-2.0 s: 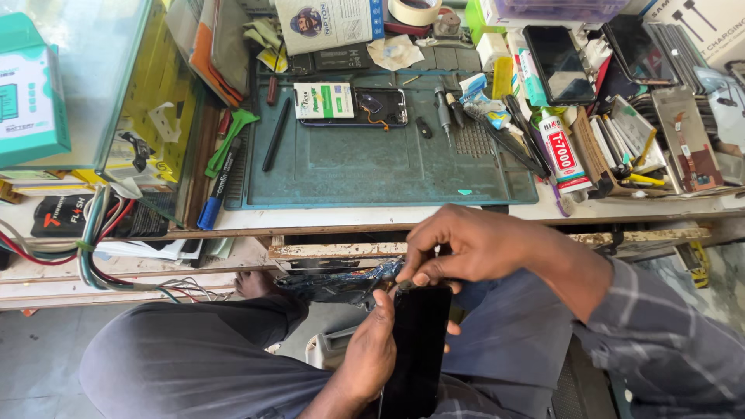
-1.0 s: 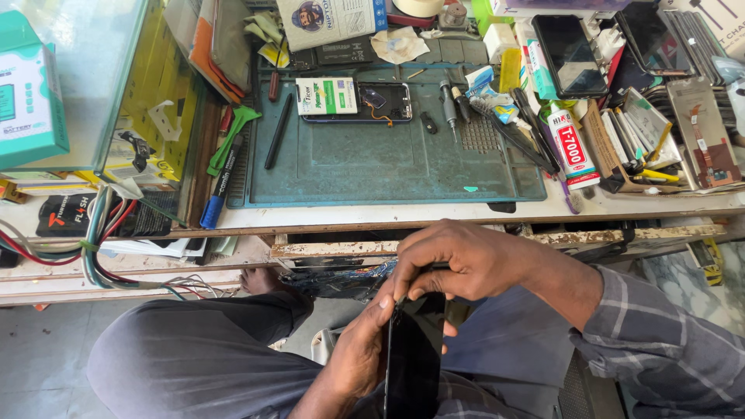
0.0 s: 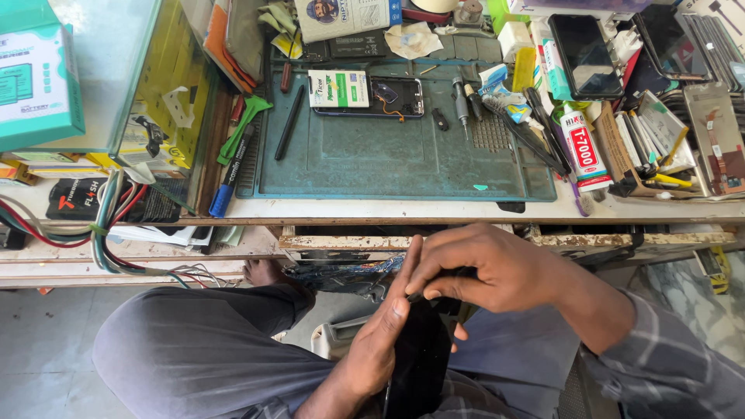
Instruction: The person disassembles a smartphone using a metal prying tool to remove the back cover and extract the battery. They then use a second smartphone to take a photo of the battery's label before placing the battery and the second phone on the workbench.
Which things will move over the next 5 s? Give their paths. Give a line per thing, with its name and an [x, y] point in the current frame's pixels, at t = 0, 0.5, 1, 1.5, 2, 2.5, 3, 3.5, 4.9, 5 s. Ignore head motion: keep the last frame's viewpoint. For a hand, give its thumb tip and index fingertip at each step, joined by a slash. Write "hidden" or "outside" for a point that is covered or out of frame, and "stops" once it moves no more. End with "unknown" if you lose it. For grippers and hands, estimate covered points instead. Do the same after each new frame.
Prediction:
black and silver phone frame: [416, 356] [431, 354] [431, 342] [434, 343] [437, 349] [445, 351] [454, 360] [457, 362] [431, 366] [428, 364]
phone screen with pink backing: [421, 356] [436, 354] [435, 343] [438, 343] [441, 350] [450, 354] [459, 362] [461, 365] [439, 366] [436, 364]
thin metal prying tool: hidden hidden hidden hidden hidden hidden [602, 321] [613, 327] [509, 262] [503, 260]
small brownish scrap: [414, 298] [462, 196] [470, 183] stops
left hand: [395, 296]/[413, 247] [409, 303]/[421, 240] [405, 285]/[420, 232] [408, 291]/[422, 233] [413, 305]/[427, 236] [420, 326]/[433, 246] [437, 337]/[450, 264] [436, 341]/[453, 262] [412, 315]/[453, 256] [406, 318]/[452, 262]
right hand: [429, 300]/[416, 292] [472, 197]/[466, 187] [586, 143]/[589, 131] [548, 138]/[556, 137] [551, 137]/[564, 131] [635, 201]/[629, 197] [559, 326]/[549, 324] [558, 332]/[553, 333] [501, 276]/[480, 295] [497, 274]/[480, 294]

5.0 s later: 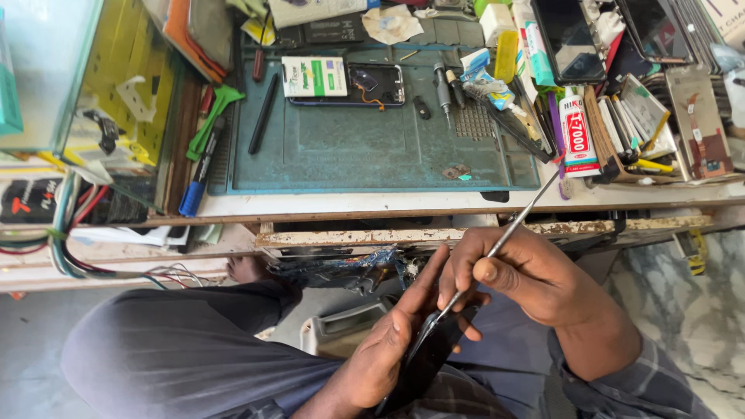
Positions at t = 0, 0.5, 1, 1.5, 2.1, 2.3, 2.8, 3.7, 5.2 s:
black and silver phone frame: [417, 361] [416, 352] [413, 354] [409, 357] [404, 351] [400, 346] [401, 348] [404, 345] [409, 348]
phone screen with pink backing: [425, 361] [424, 352] [420, 354] [417, 357] [415, 354] [411, 349] [406, 349] [410, 347] [413, 350]
thin metal prying tool: [492, 251] [476, 239] [461, 235] [448, 234] [446, 230] [464, 217] [492, 307] [462, 315] [450, 312]
left hand: [392, 315]/[441, 254] [412, 330]/[463, 301] [409, 317]/[464, 300] [409, 317]/[458, 293] [413, 311]/[456, 296] [413, 306]/[455, 278] [416, 301]/[447, 268] [417, 292]/[442, 267] [416, 295]/[431, 273]
right hand: [487, 267]/[469, 287] [476, 250]/[466, 268] [464, 245]/[454, 263] [456, 242]/[446, 259] [453, 234]/[442, 252] [465, 224]/[454, 238] [450, 338]/[447, 324] [425, 345]/[419, 322] [423, 340]/[426, 333]

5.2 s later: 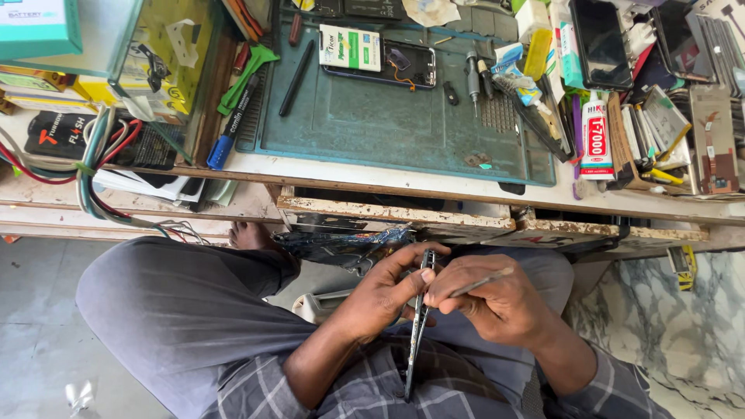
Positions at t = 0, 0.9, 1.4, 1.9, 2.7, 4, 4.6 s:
black and silver phone frame: [417, 322] [417, 321] [418, 320] [415, 321] [399, 294] [392, 297] [389, 300]
phone screen with pink backing: [420, 325] [424, 323] [426, 321] [424, 322] [407, 293] [404, 297] [402, 299]
thin metal prying tool: [471, 286] [492, 294] [498, 303] [501, 323] [457, 267] [433, 289] [434, 289]
left hand: [431, 271]/[445, 253] [432, 271]/[447, 251] [430, 284]/[443, 245] [430, 303]/[445, 245] [404, 275]/[398, 221] [395, 274]/[390, 221] [391, 274]/[383, 231]
right hand: [442, 310]/[445, 304] [451, 319]/[446, 305] [453, 324]/[451, 307] [454, 335]/[447, 315] [438, 306]/[440, 289] [409, 359]/[402, 304] [421, 352]/[437, 321]

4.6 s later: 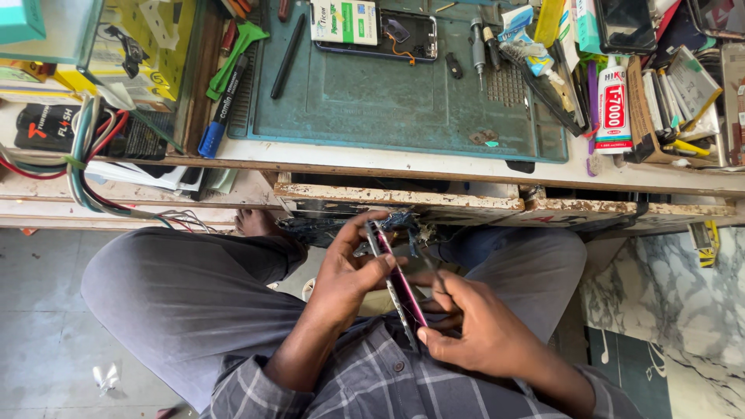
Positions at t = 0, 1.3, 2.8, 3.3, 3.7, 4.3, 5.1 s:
black and silver phone frame: [390, 285] [421, 254] [373, 162] [386, 191] [390, 280] [345, 329] [340, 311]
phone screen with pink backing: [404, 284] [442, 237] [383, 161] [406, 194] [405, 300] [387, 321] [364, 346]
thin metal prying tool: [436, 274] [539, 261] [555, 212] [484, 307] [427, 382] [360, 381] [386, 380]
left hand: [391, 259]/[382, 215] [320, 252]/[348, 180] [405, 241]/[323, 96] [414, 249]/[391, 133] [367, 310]/[383, 266] [345, 330]/[367, 306] [328, 306]/[368, 293]
right hand: [424, 337]/[441, 306] [482, 286]/[528, 302] [561, 228]/[514, 253] [437, 247]/[436, 180] [383, 337]/[386, 305] [363, 360]/[363, 340] [367, 363]/[376, 340]

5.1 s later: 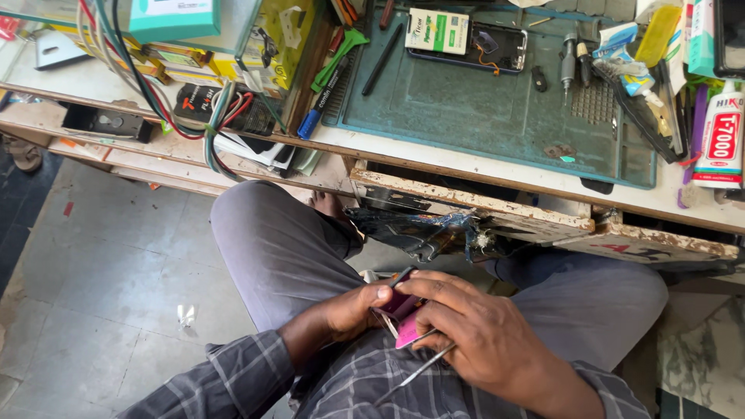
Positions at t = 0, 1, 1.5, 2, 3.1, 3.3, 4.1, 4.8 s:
black and silver phone frame: [396, 297] [399, 273] [390, 259] [397, 263] [412, 252] [420, 255] [423, 270] [418, 247]
phone screen with pink backing: [411, 328] [446, 316] [458, 298] [480, 300] [495, 279] [498, 278] [506, 286] [505, 303]
thin metal prying tool: [427, 364] [480, 356] [488, 351] hidden [517, 338] [522, 339] [534, 352] [521, 368]
left hand: [386, 288]/[425, 288] [370, 260]/[423, 260] [348, 260]/[416, 240] [346, 268]/[423, 235] [397, 314]/[432, 231] [431, 321]/[437, 233] [450, 317]/[441, 237] [444, 308]/[433, 229]
right hand: [411, 343]/[424, 326] [463, 348]/[473, 324] [455, 355]/[489, 305] [447, 328]/[491, 267] [492, 303]/[509, 236] [475, 318]/[513, 238] [482, 330]/[521, 245] [500, 334]/[522, 258]

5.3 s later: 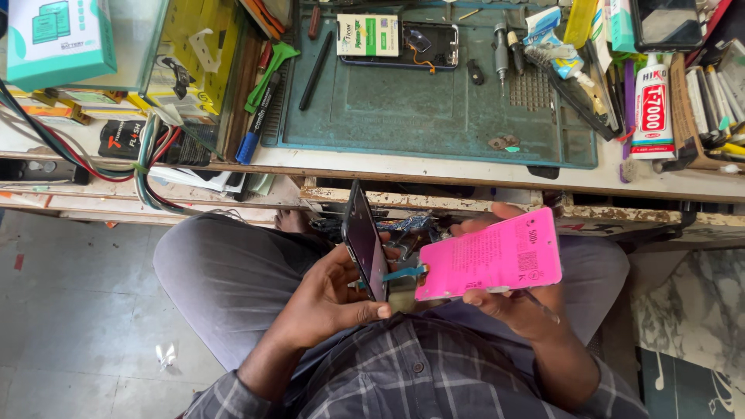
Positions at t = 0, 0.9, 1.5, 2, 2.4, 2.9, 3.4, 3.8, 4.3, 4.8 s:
black and silver phone frame: [364, 244] [334, 233] [341, 190] [390, 113] [391, 112] [391, 117] [399, 101] [396, 112] stops
phone screen with pink backing: [489, 258] [502, 275] [652, 228] [672, 218] [643, 209] [621, 208] [615, 213] [617, 212] [550, 209] [478, 198]
thin metal prying tool: [536, 303] [562, 337] [706, 281] [730, 253] [677, 238] hidden hidden hidden [662, 205] [561, 214]
left hand: [388, 313]/[386, 237] [369, 300]/[359, 222] [369, 250]/[368, 187] [424, 138]/[416, 101] [426, 117]/[433, 137] [415, 130]/[424, 154] [413, 118]/[430, 129] [405, 135]/[426, 145] [451, 217]/[469, 213] [442, 226]/[445, 216]
right hand: [473, 298]/[500, 211] [478, 317]/[514, 223] [667, 257]/[677, 181] [691, 243]/[697, 171] [662, 229]/[663, 161] [641, 225]/[640, 164] [623, 231]/[637, 165] [625, 228]/[636, 163] [574, 240]/[565, 148] [509, 209]/[502, 192]

